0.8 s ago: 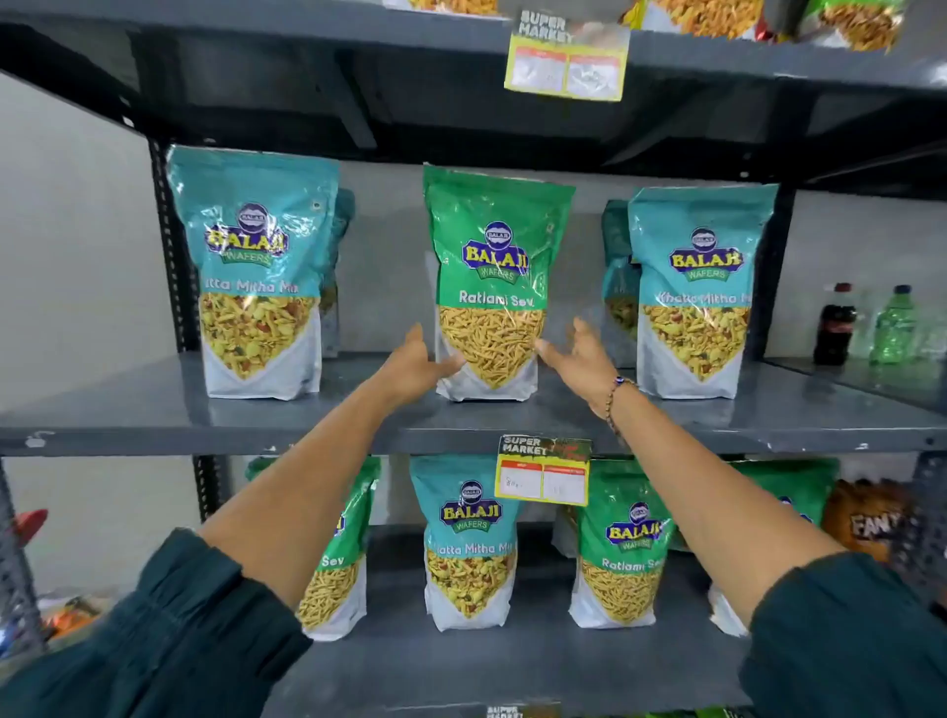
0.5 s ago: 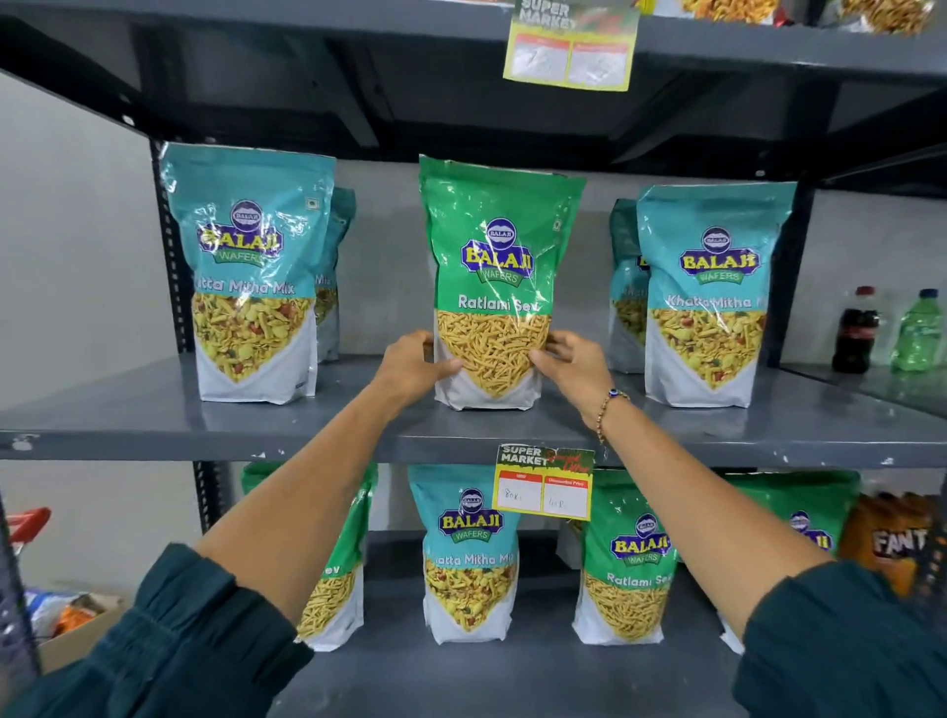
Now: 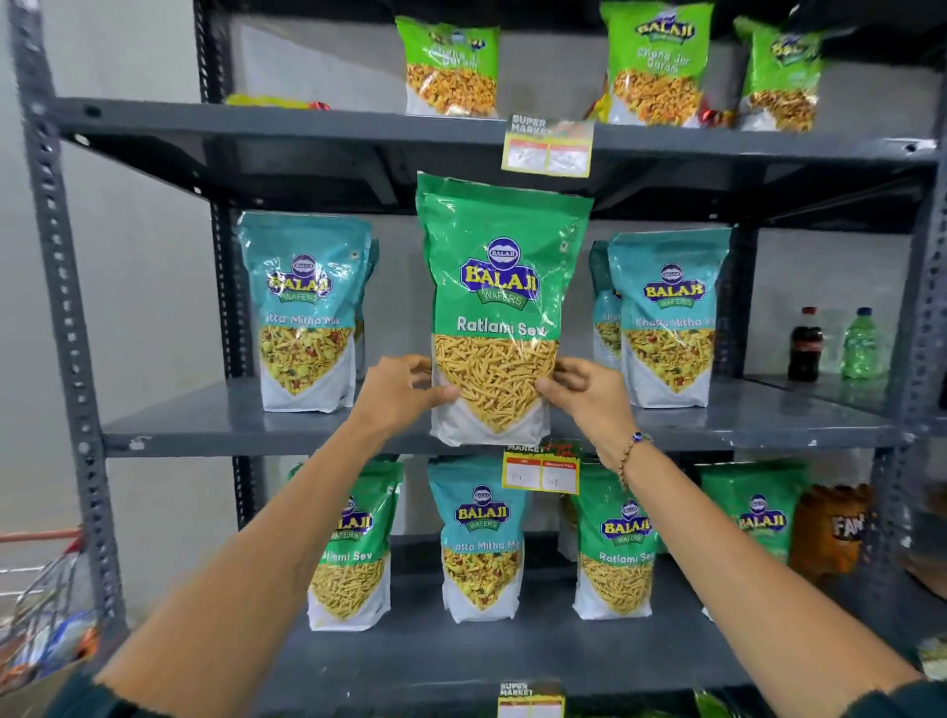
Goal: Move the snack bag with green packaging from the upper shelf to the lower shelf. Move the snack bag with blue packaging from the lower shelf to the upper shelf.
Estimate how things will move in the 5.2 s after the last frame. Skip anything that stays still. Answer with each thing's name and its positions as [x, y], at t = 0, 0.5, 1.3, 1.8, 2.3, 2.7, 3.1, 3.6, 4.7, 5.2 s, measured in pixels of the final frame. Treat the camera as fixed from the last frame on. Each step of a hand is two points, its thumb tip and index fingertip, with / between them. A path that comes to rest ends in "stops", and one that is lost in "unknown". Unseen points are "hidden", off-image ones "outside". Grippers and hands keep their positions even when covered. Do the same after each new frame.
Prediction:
green Ratlami Sev snack bag: [499, 311] [472, 506] [368, 569] stops
blue Khatta Mitha snack bag: [481, 536] [481, 536] [481, 536] [481, 536] [481, 536] [481, 536] [486, 528] [525, 586] [496, 300] [505, 312]
left hand: [461, 391]/[439, 368] [427, 625]/[407, 583] [329, 642]/[314, 620] [336, 642]/[321, 623] [471, 652]/[448, 602] [476, 589]/[433, 566] [474, 576]/[456, 580] [489, 651]/[472, 630] [461, 367]/[443, 370] [480, 360]/[468, 358]
right hand: [537, 384]/[546, 362] [517, 614]/[529, 575] [394, 632]/[409, 612] [394, 629]/[410, 610] [487, 606]/[493, 604] [501, 583]/[534, 552] [512, 591]/[525, 571] [549, 667]/[564, 638] [523, 374]/[539, 346] [527, 365]/[539, 346]

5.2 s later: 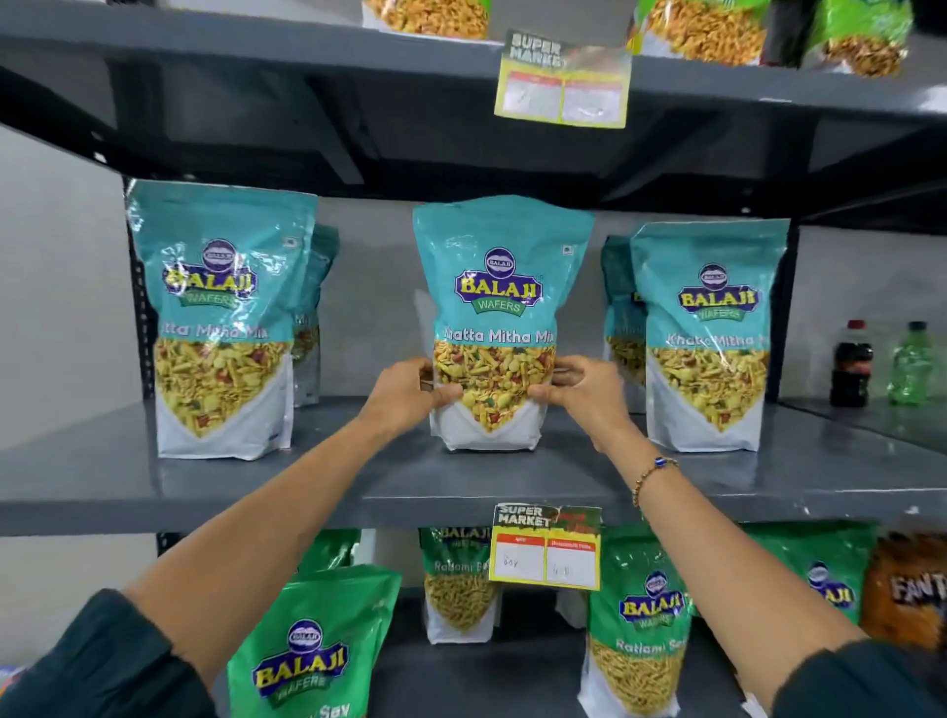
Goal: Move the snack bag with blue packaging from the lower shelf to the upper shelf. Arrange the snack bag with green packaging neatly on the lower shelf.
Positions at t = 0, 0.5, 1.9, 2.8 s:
green Ratlami Sev snack bag: [306, 674] [306, 674] [305, 677] [470, 614]
blue Khatta Mitha snack bag: [497, 323] [493, 332] [489, 397] [489, 397]
left hand: [463, 388]/[447, 383] [462, 392]/[449, 386] outside [448, 698]/[428, 679]
right hand: [527, 395]/[542, 368] [525, 394]/[539, 374] outside/[376, 709] [507, 685]/[512, 661]

